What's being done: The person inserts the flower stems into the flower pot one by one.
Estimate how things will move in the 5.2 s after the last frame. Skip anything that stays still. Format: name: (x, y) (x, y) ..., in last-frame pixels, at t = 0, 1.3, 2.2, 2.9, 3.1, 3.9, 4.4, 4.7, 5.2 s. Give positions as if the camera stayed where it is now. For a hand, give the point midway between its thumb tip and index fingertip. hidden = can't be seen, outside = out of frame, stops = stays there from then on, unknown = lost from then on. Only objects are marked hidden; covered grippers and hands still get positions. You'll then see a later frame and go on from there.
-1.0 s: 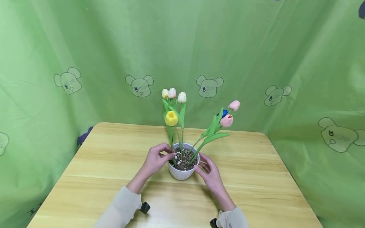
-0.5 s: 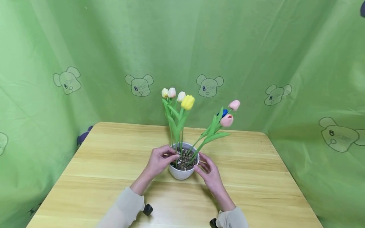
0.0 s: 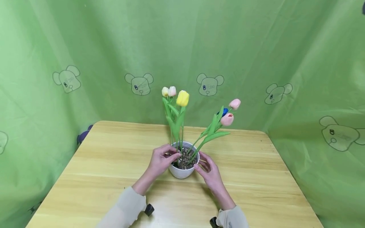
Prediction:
yellow artificial tulip: (179, 124) (174, 121) (181, 127) (186, 132) (187, 132) (175, 124) (170, 122) (171, 124) (166, 120)
left hand: (188, 154) (184, 149) (186, 155) (191, 158) (190, 158) (185, 152) (181, 150) stops

